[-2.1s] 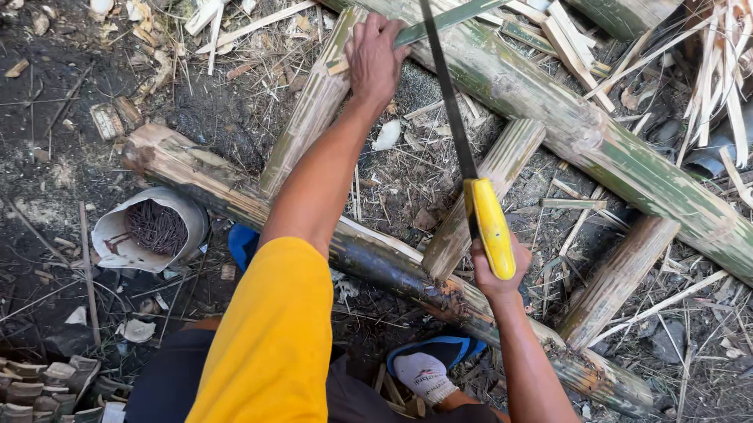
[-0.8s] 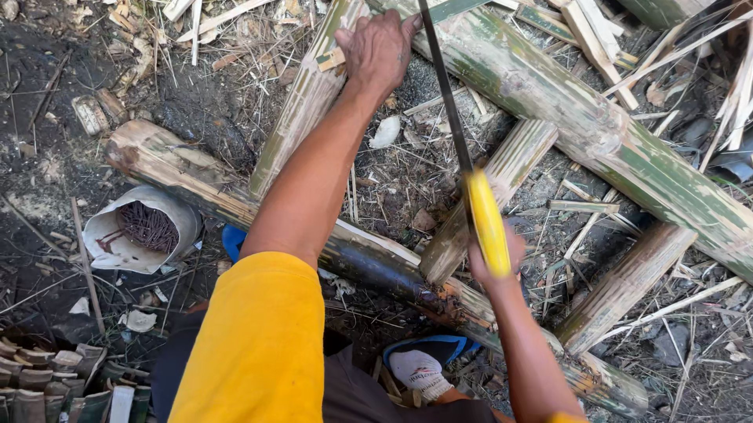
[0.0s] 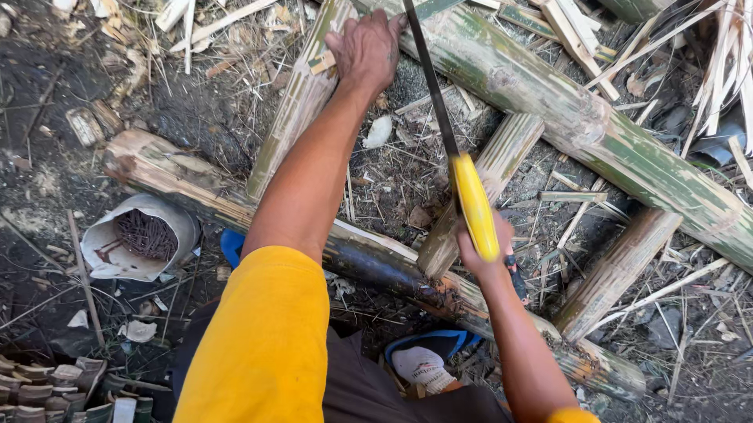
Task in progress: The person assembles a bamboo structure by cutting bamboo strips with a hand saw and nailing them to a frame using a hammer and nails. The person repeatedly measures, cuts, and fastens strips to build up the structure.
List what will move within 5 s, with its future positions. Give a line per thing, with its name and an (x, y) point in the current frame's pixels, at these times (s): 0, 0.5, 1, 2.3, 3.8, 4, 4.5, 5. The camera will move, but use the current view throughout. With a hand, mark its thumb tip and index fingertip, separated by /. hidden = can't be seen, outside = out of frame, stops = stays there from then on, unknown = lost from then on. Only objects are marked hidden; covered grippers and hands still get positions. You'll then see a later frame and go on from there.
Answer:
hand saw with yellow handle: (451, 147) (493, 114) (564, 115) stops
claw hammer with pink and black handle: (514, 268) (514, 268) (514, 268) (329, 245) (299, 251) (268, 258) (189, 262) (215, 265)
short green and pale bamboo strip: (398, 24) (337, 62) (339, 173) (250, 189) (290, 202) (293, 204) (285, 208) (283, 208)
left hand: (401, 20)/(384, 33) (404, 27)/(387, 29) (322, 186)/(333, 166) (167, 213)/(170, 209) (232, 197)/(235, 193) stops
right hand: (460, 215)/(463, 206) (492, 184)/(498, 173) (551, 226)/(559, 209) (335, 247)/(343, 240) (301, 264)/(313, 249) (292, 277)/(299, 259) (248, 286)/(236, 250) (253, 285)/(247, 254)

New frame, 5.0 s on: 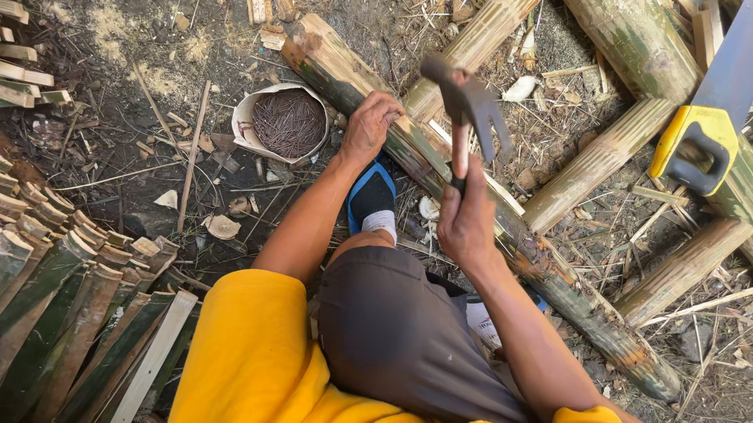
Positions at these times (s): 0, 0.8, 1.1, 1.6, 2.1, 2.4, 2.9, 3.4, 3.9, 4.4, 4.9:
claw hammer with pink and black handle: (460, 141) (454, 153) (453, 138) (487, 181) (477, 190) (473, 183) (494, 201) (488, 211) (462, 151) (471, 157) (492, 186)
short green and pale bamboo strip: (421, 143) (431, 150) (431, 150) (434, 153) (434, 159) (435, 158) (435, 160) (433, 154) (402, 129) (377, 109) (377, 109)
left hand: (395, 115)/(399, 109) (290, 129)/(290, 127) (304, 121)/(302, 116) (429, 147)/(433, 140) (429, 149)/(432, 141) (426, 150)/(431, 143) (424, 151)/(428, 143) (418, 149)/(431, 136) (378, 114)/(390, 100) (295, 132)/(282, 125) (290, 127)/(291, 128)
right hand: (446, 183)/(459, 150) (448, 189)/(461, 184) (448, 177)/(455, 176) (471, 213)/(486, 208) (478, 226)/(481, 215) (475, 221)/(478, 214) (475, 234)/(480, 224) (471, 230)/(475, 225) (446, 181)/(462, 175) (450, 189)/(466, 181) (473, 218)/(486, 211)

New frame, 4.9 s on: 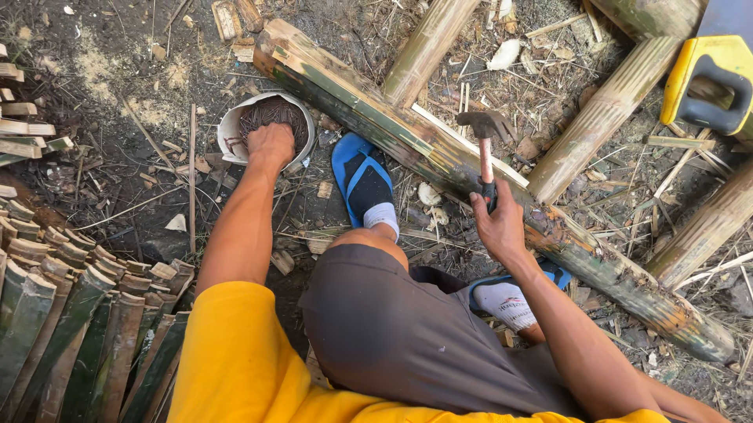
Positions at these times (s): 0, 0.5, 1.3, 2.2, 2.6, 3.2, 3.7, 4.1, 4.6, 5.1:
claw hammer with pink and black handle: (486, 159) (485, 166) (479, 171) (452, 181) (449, 181) (502, 164) (540, 96) outside (526, 16) (508, 45)
short green and pale bamboo strip: (359, 102) (359, 102) (362, 102) (361, 96) (359, 98) (462, 9) (455, 22) (457, 26) (450, 32) (450, 34)
left hand: (281, 138)/(283, 138) (291, 128)/(291, 123) (420, 137)/(427, 132) (417, 142)/(429, 134) (411, 143)/(429, 134) (429, 85)/(422, 80) (419, 96)/(415, 94) (417, 102)/(412, 99) (409, 115)/(410, 97) (414, 107)/(411, 100)
right hand: (474, 195)/(486, 185) (474, 204)/(485, 200) (472, 208)/(482, 194) (463, 211)/(471, 201) (459, 207)/(465, 203) (495, 193)/(492, 202) (533, 127)/(524, 136) (530, 29)/(514, 49) (519, 42)/(509, 57) (494, 69)/(482, 76)

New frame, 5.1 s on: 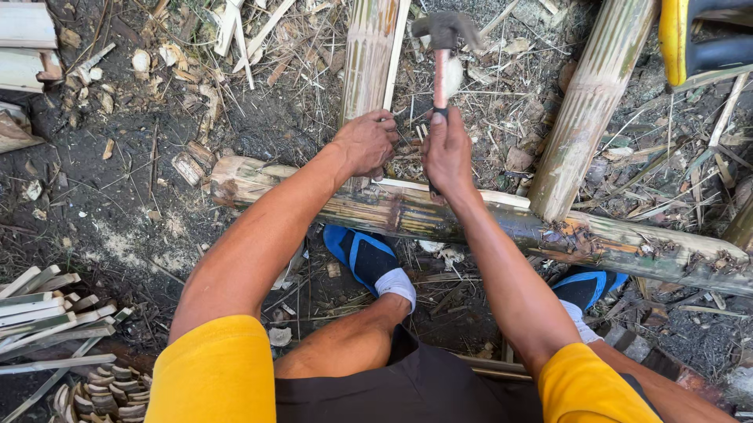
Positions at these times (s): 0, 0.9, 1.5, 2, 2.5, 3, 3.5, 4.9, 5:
claw hammer with pink and black handle: (441, 80) (463, 154) (478, 163) (460, 140) (448, 147) (463, 161) (475, 213) (452, 194) (445, 213)
short green and pale bamboo strip: (394, 65) (391, 73) (392, 77) (393, 73) (394, 71) (385, 72) (377, 92) stops
left hand: (379, 165)/(374, 158) (379, 161)/(372, 159) (376, 163)/(369, 157) (376, 170)/(372, 158) (381, 163)/(374, 159) (377, 157)/(372, 148) (383, 109)/(343, 48) stops
right hand: (435, 113)/(429, 119) (457, 164)/(442, 160) (464, 167)/(452, 167) (457, 158)/(443, 159) (446, 162)/(436, 163) (455, 180)/(443, 181) (469, 222)/(456, 222) (437, 218)/(427, 218) (433, 218)/(421, 223)

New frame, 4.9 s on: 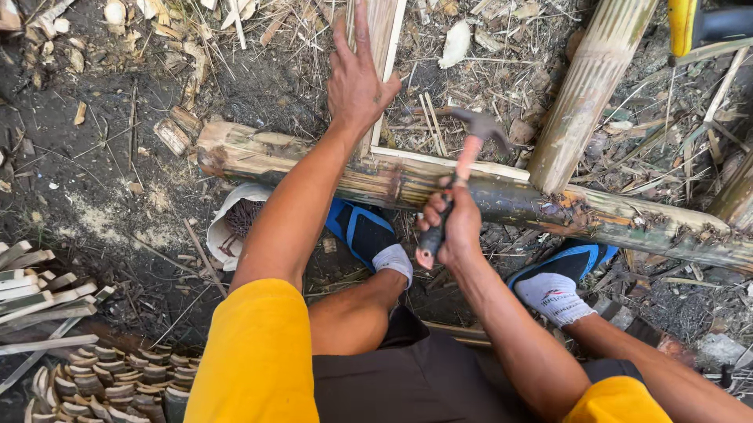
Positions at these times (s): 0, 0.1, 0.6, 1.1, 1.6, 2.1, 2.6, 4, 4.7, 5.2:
claw hammer with pink and black handle: (465, 165) (457, 183) (419, 167) (485, 39) (470, 32) (520, 52) (485, 27) (437, 227) (366, 259) (349, 269)
short green and pale bamboo strip: (391, 56) (392, 58) (392, 48) (400, 13) (403, 7) (400, 8) (398, 5) (402, 111) stops
thin brown bamboo stick: (205, 258) (205, 258) (205, 258) (205, 258) (205, 258) (205, 258) (205, 258) (205, 258) (243, 284) (259, 247)
left hand: (392, 76)/(354, 10) (392, 77)/(354, 10) (394, 77)/(353, 7) (402, 3)/outside (399, 4)/outside (399, 4)/outside outside (328, 146)/(316, 122) (251, 284)/(249, 273) (214, 275)/(212, 266)
right hand: (449, 189)/(439, 189) (445, 189)/(433, 194) (422, 185)/(410, 190) (476, 70)/(463, 75) (472, 54)/(455, 60) (490, 57)/(470, 61) (476, 55)/(461, 61) (462, 241)/(462, 221) (394, 266)/(385, 249) (376, 264)/(366, 254)

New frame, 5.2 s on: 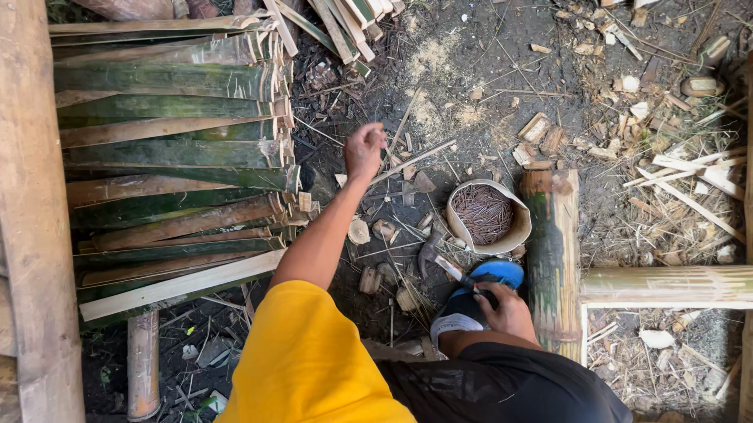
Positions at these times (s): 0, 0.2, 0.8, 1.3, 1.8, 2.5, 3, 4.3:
long pale bamboo strip: hidden hidden outside (335, 15) (552, 102) outside (713, 422) (617, 407)
left hand: (377, 130)/(381, 125) (357, 85)/(361, 80) (344, 20)/(348, 24) (398, 99)/(387, 97) (530, 261)/(514, 242) outside outside (690, 411)/(675, 403)
right hand: (477, 296)/(480, 284) (480, 288)/(485, 277) (488, 270)/(488, 263) (500, 276)/(497, 269) (567, 286)/(568, 269) outside outside outside

